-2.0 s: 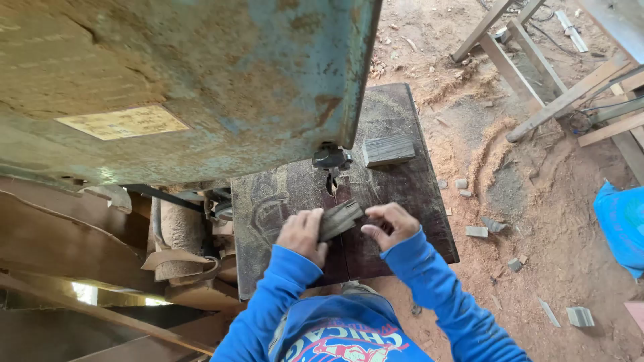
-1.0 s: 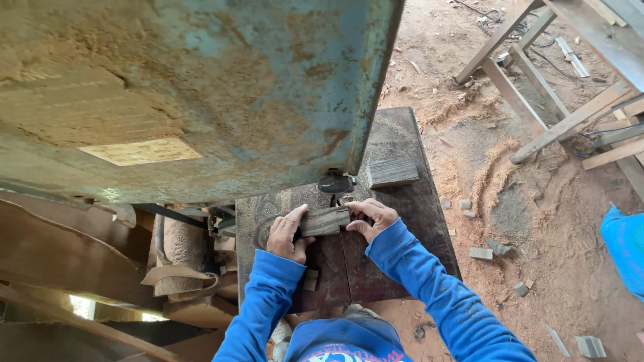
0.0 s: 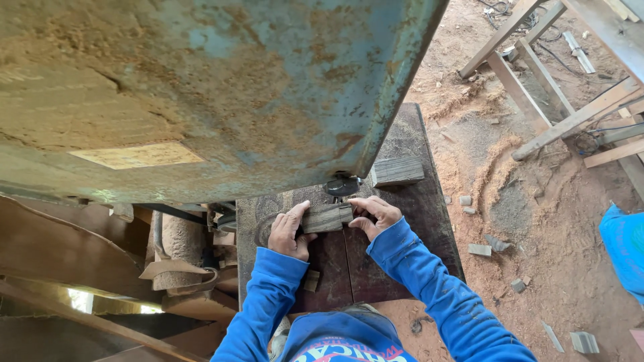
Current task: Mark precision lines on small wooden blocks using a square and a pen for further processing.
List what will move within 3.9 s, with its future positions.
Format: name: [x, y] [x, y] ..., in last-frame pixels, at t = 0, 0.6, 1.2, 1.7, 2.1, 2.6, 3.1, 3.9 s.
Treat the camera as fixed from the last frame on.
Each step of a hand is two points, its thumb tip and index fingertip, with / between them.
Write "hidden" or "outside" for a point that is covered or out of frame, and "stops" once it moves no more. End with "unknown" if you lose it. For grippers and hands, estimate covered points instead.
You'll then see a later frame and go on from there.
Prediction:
grey wooden block: [326, 217] [326, 216] [325, 215] [326, 223] [321, 247] [284, 227] [275, 203] [275, 203]
grey wooden block: [397, 171] [397, 171] [397, 171] [397, 171] [397, 171] [397, 171] [397, 171] [343, 255]
left hand: [310, 234]/[306, 202] [309, 232]/[306, 200] [309, 231]/[306, 199] [305, 237]/[307, 203] [301, 258]/[305, 225] [284, 245]/[263, 222] [317, 282]/[298, 258] [340, 293]/[332, 255]
right hand: [350, 224]/[351, 199] [350, 221]/[351, 197] [350, 219]/[351, 197] [351, 225]/[353, 207] [362, 227]/[363, 223] [309, 303]/[305, 279] [403, 198]/[418, 167] [352, 298]/[360, 239]

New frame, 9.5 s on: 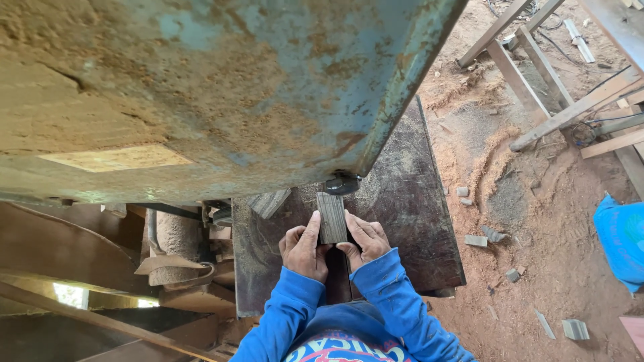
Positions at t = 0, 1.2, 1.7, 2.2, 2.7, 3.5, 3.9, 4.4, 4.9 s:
grey wooden block: [332, 218] [331, 216] [336, 230] [349, 231] [346, 229] stops
left hand: [321, 246]/[316, 214] [321, 244]/[316, 212] [324, 258]/[318, 225] [340, 260]/[333, 229] [338, 257]/[331, 226] [336, 257]/[331, 224] stops
right hand: [339, 245]/[347, 212] [339, 241]/[347, 209] [340, 264]/[351, 225] [352, 265]/[364, 201] [350, 261]/[362, 199] [351, 259]/[362, 197] stops

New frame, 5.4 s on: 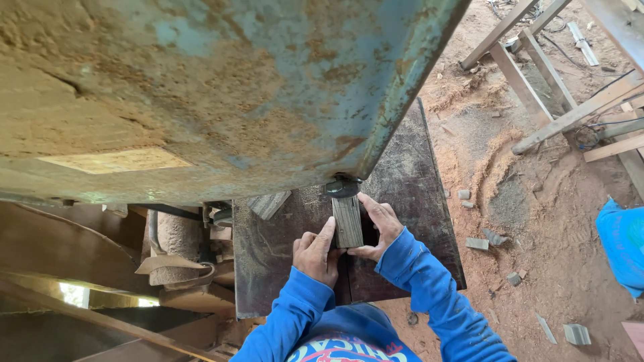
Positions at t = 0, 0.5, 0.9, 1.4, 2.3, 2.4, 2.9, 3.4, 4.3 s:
grey wooden block: [347, 222] [348, 222] [347, 221] [347, 220] [345, 217] [345, 216] [345, 216] [344, 216] [343, 246]
left hand: [337, 250]/[331, 217] [336, 251]/[331, 217] [336, 249]/[331, 216] [336, 248]/[330, 215] [334, 246]/[330, 212] [335, 244]/[330, 212] [332, 246]/[329, 212] [332, 245]/[329, 213] [345, 279]/[326, 236]
right hand: [351, 253]/[363, 193] [349, 251]/[363, 193] [350, 251]/[363, 194] [349, 251]/[362, 192] [348, 248]/[360, 188] [348, 248]/[360, 188] [348, 248]/[361, 188] [347, 248]/[359, 187] [347, 271]/[365, 222]

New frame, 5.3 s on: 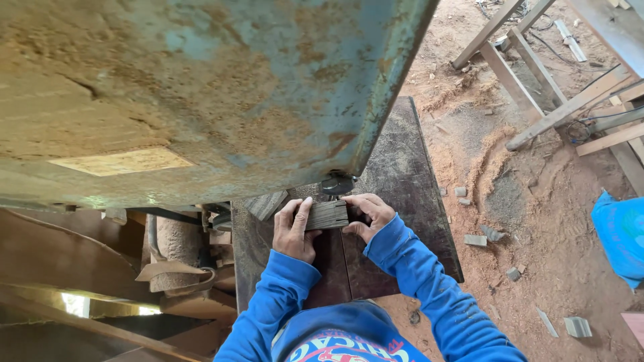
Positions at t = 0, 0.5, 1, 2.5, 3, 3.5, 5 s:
grey wooden block: [325, 215] [326, 214] [326, 212] [323, 215] [322, 243] [343, 244] [350, 211]
small wood offcut: hidden hidden hidden [340, 200] [404, 160] stops
left hand: [314, 230]/[308, 197] [317, 230]/[310, 198] [318, 229]/[309, 197] [314, 230]/[311, 199] [333, 267]/[302, 240] [311, 248]/[305, 239] [328, 222]/[322, 200]
right hand: [343, 228]/[345, 197] [345, 227]/[346, 196] [345, 225]/[346, 196] [345, 200]/[346, 196] [416, 177]/[414, 182] [344, 265]/[358, 236] [362, 225]/[365, 192]

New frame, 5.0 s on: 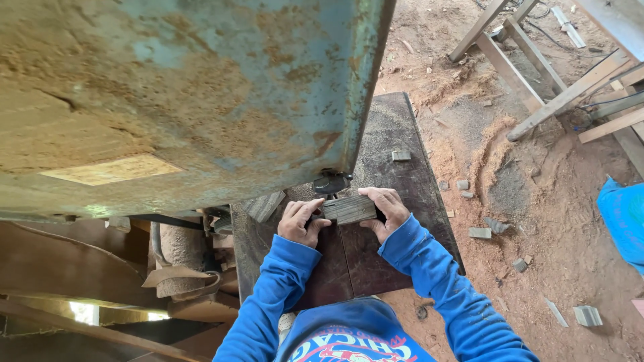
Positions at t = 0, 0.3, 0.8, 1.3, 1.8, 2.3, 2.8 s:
grey wooden block: [349, 209] [349, 209] [348, 207] [346, 205] [352, 246] [362, 264] [393, 273]
left hand: [328, 221]/[321, 199] [326, 220]/[321, 197] [326, 216]/[321, 193] [325, 213]/[319, 192] [334, 256]/[322, 238] [319, 264]/[317, 259] [341, 324]/[339, 290]
right hand: [362, 223]/[362, 190] [361, 223]/[362, 190] [359, 224]/[361, 190] [358, 222]/[361, 188] [367, 259]/[365, 226] [374, 281]/[373, 248] [401, 294]/[414, 259]

